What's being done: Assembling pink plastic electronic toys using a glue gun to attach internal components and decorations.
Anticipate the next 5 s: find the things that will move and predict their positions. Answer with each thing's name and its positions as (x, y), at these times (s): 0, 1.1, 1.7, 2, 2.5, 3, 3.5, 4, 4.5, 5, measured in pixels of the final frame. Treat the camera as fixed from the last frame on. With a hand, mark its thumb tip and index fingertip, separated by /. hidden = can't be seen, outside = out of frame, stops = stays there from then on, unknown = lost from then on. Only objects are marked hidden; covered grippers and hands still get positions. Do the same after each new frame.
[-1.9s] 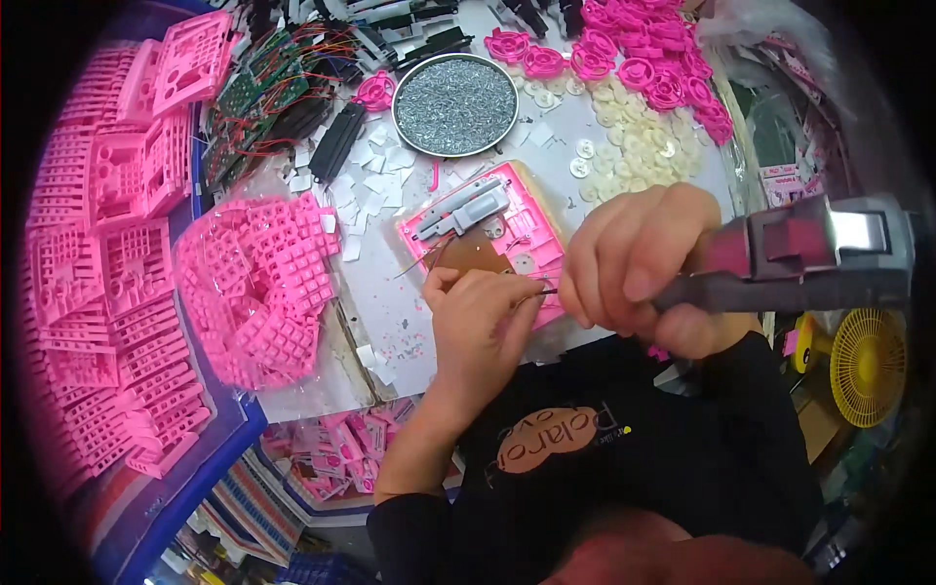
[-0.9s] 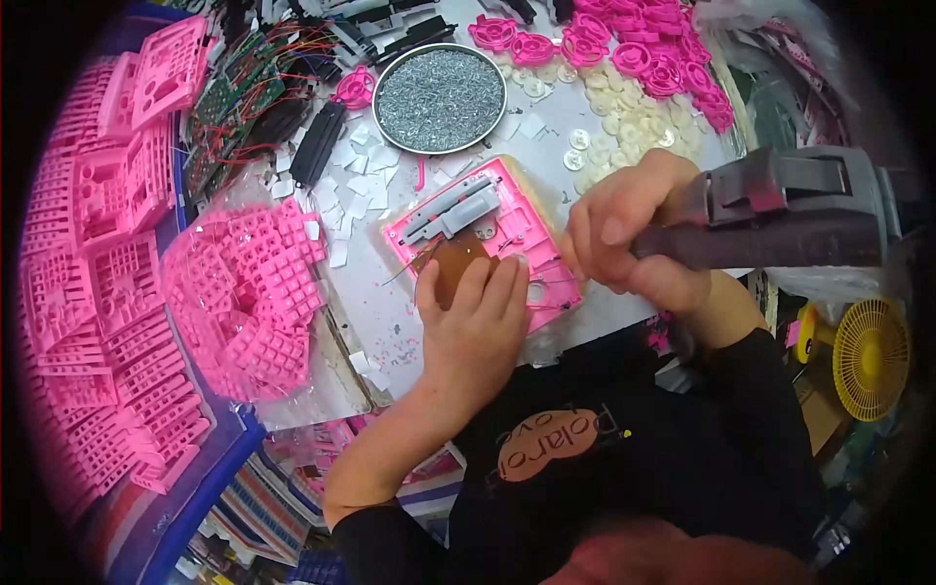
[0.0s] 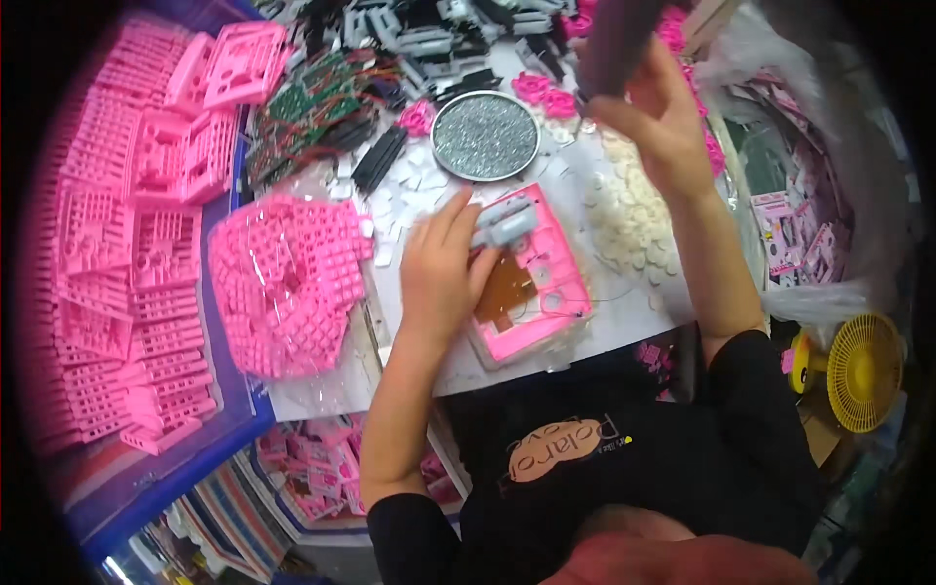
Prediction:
electric screwdriver: (617, 37) outside stops
pink toy front panel: hidden hidden hidden (73, 365) (473, 289) (509, 201) (497, 279) (515, 281) (519, 287) (525, 291)
Hello Kitty decorative card: hidden hidden hidden hidden (771, 246) (524, 263) (445, 279) (487, 313) (493, 323) (499, 327)
plastic-wrapped beige foam pad: (529, 285) (513, 261) (531, 250) stops
left hand: (489, 251)/(469, 202) (558, 340)/(554, 287) (127, 286)/(117, 300) (106, 329)/(100, 337) (426, 328)/(410, 282) (464, 314)/(473, 283) (400, 289)/(345, 264) (487, 324)/(399, 267) (507, 330)/(405, 281) (503, 339)/(409, 289)
right hand: (585, 101)/(592, 30) (553, 265)/(558, 251) (584, 268)/(572, 248) (619, 271)/(610, 255) (782, 230)/(774, 210) (587, 320)/(567, 294) (509, 322)/(494, 265) (541, 301)/(503, 254) (545, 283)/(496, 249) (526, 341)/(500, 249)

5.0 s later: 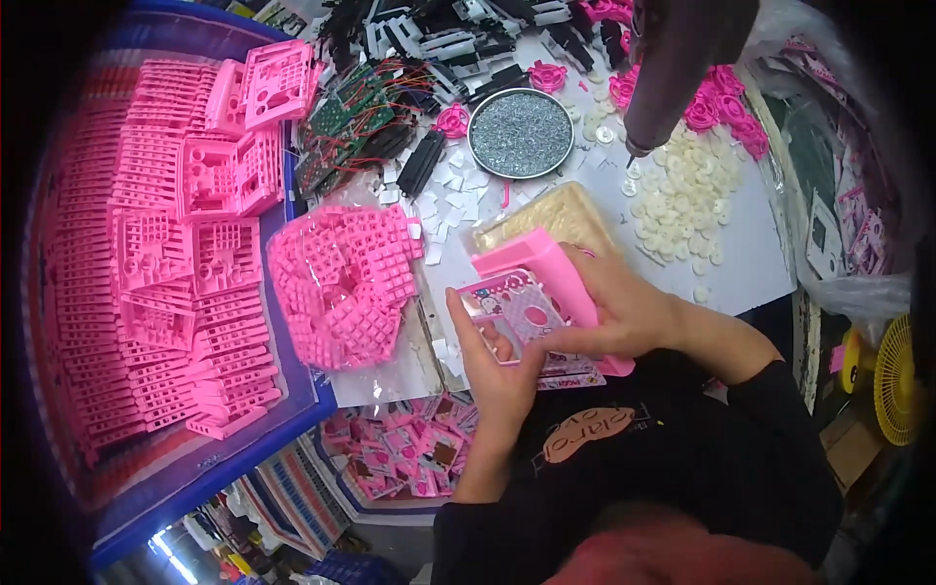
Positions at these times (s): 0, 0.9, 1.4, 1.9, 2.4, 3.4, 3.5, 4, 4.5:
electric screwdriver: (684, 58) (684, 58) (684, 58) (684, 58) (684, 58) (684, 58) (684, 58) (684, 58) (663, 58)
pink toy front panel: (553, 292) (503, 268) (515, 235) (571, 293) (562, 272) (553, 262) stops
Hello Kitty decorative card: (529, 329) (499, 290) (510, 260) hidden hidden hidden hidden hidden hidden
small white plastic gear: hidden hidden hidden hidden hidden hidden (609, 169) (588, 297) (576, 257)
left hand: (537, 339)/(448, 296) (427, 290)/(439, 267) (425, 290)/(465, 277) (503, 296)/(520, 270) (543, 324)/(561, 293) (561, 317)/(571, 279) (565, 309)/(565, 283) (583, 324)/(575, 309) (567, 310)/(558, 283)
right hand: (549, 344)/(521, 257) (573, 326)/(548, 290) (579, 310)/(552, 272) (616, 254)/(585, 218) (614, 267)/(563, 210) (605, 143)/(606, 133) (607, 183)/(608, 179) (600, 304)/(602, 291) (586, 264)/(584, 247)

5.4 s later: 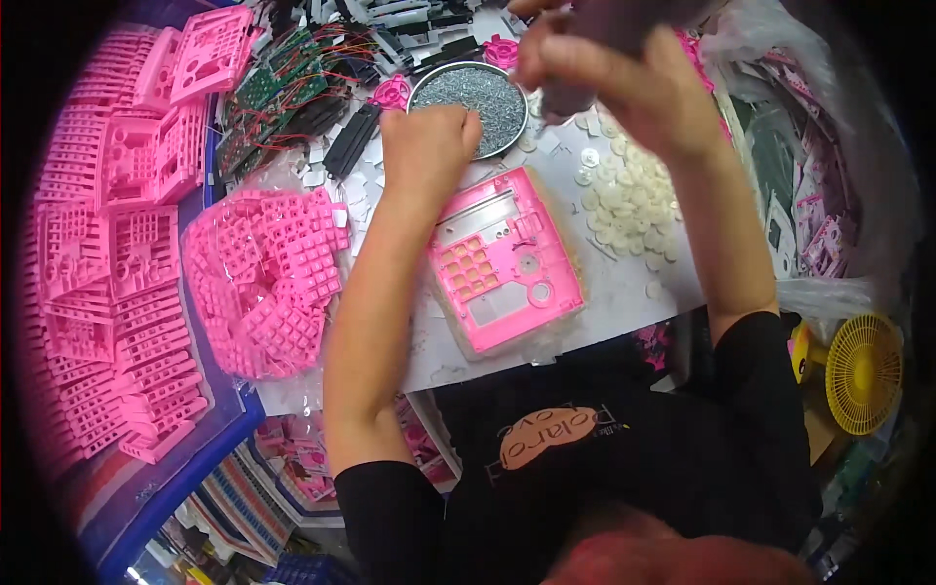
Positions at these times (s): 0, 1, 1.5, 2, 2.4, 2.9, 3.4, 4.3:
electric screwdriver: (614, 32) (651, 248) (710, 162) outside stops
pink button keypad: hidden hidden hidden (382, 273) (470, 363) (473, 270) hidden hidden
left hand: (475, 131)/(463, 136) (537, 294)/(519, 260) (400, 282)/(378, 265) (384, 297)/(358, 274) (437, 325)/(456, 308) (452, 315)/(440, 290) (435, 286)/(428, 268) (281, 73)/(243, 91)
right hand: (564, 40)/outside (531, 279)/(546, 254) (627, 212)/(593, 158) (588, 188)/(616, 107) (495, 302)/(471, 307) (471, 261)/(469, 245) (514, 345)/(468, 269) (513, 350)/(464, 273)

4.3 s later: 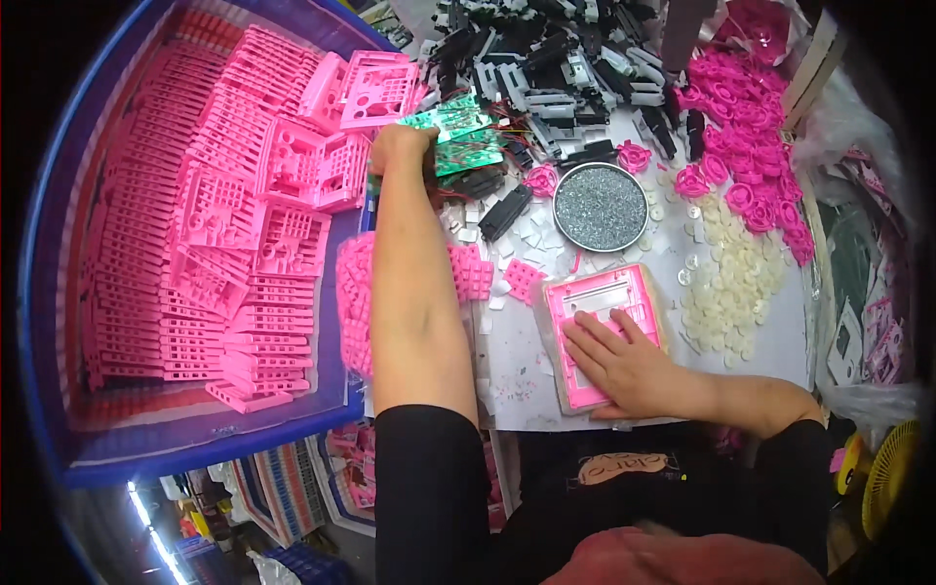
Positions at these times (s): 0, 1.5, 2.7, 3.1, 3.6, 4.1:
brown and green wired circuit board: (421, 129) (584, 363) (552, 368) (552, 340) (602, 420) (565, 406)
left hand: (448, 127)/(411, 133) (532, 379)/(493, 357) (557, 378)/(544, 338) (535, 354)/(560, 319) (590, 420)/(620, 412) (559, 413)/(590, 402)
right hand: (601, 412)/(579, 339) (596, 349)/(582, 306) (608, 300)/(593, 317) (665, 315)/(636, 324) (702, 463)/(695, 383) (637, 413)/(606, 387)

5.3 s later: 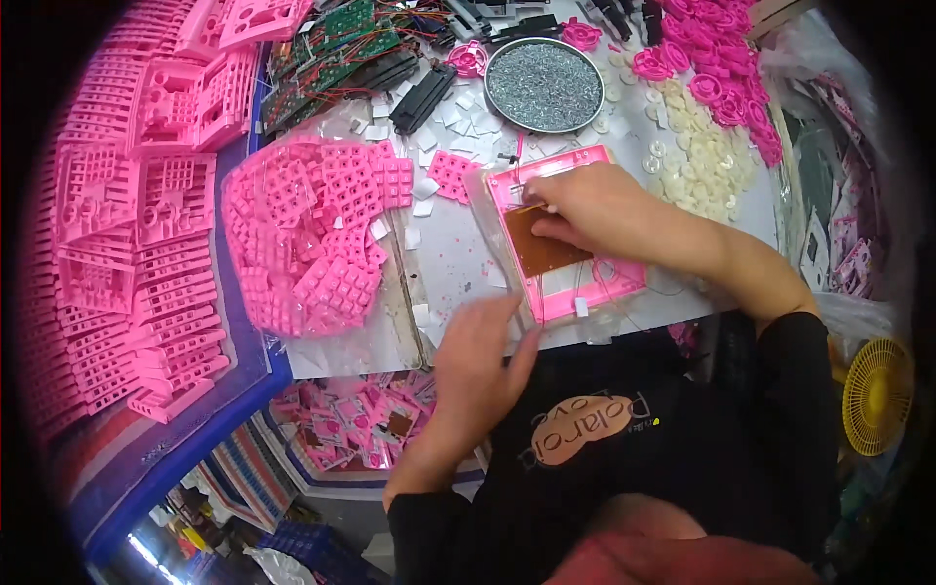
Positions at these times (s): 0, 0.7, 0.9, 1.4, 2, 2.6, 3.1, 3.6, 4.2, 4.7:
electric screwdriver: outside outside outside outside (723, 74) (718, 175) (692, 183) (692, 164) (662, 143) (743, 192)
left hand: (536, 339)/(517, 294) (550, 309)/(539, 269) (500, 115)/(489, 118) (508, 57)/(492, 69) (542, 246)/(531, 245) (552, 247)/(541, 232) (550, 246)/(546, 224) (546, 244)/(539, 230) (548, 249)/(539, 244) (556, 263)/(544, 259)
right hand: (541, 231)/(526, 190) (560, 284)/(530, 244) (559, 278)/(527, 239) (557, 280)/(531, 244) (649, 194)/(613, 151) (563, 234)/(562, 195) (548, 242)/(548, 216) (554, 216)/(556, 191) (542, 213)/(548, 185) (578, 258)/(575, 217)

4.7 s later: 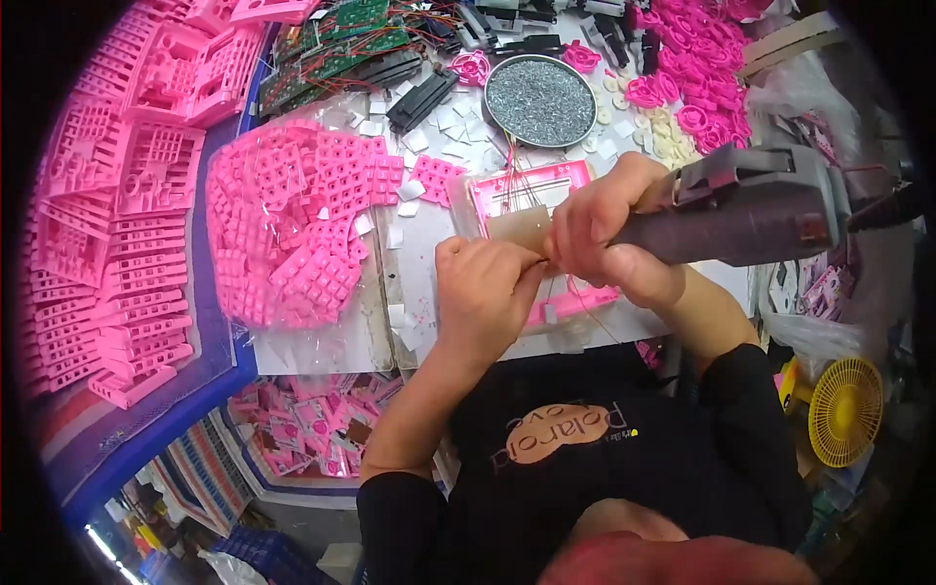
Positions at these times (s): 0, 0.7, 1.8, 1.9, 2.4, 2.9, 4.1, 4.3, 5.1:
electric screwdriver: (731, 212) (697, 236) (615, 184) (646, 183) (717, 215) (692, 215) (683, 81) (683, 81) hidden
left hand: (541, 271)/(530, 266) (509, 303)/(508, 288) (516, 305)/(517, 279) (518, 306)/(516, 280) (520, 277)/(511, 273) (518, 270)/(503, 267) (489, 318)/(469, 279) (539, 325)/(530, 316) (528, 292)/(524, 279)
right hand: (574, 261)/(574, 222) (559, 268)/(566, 243) (488, 247)/(489, 209) (504, 249)/(503, 212) (582, 282)/(573, 235) (542, 259)/(545, 220) (566, 270)/(544, 225) (595, 292)/(579, 257) (544, 280)/(536, 260)

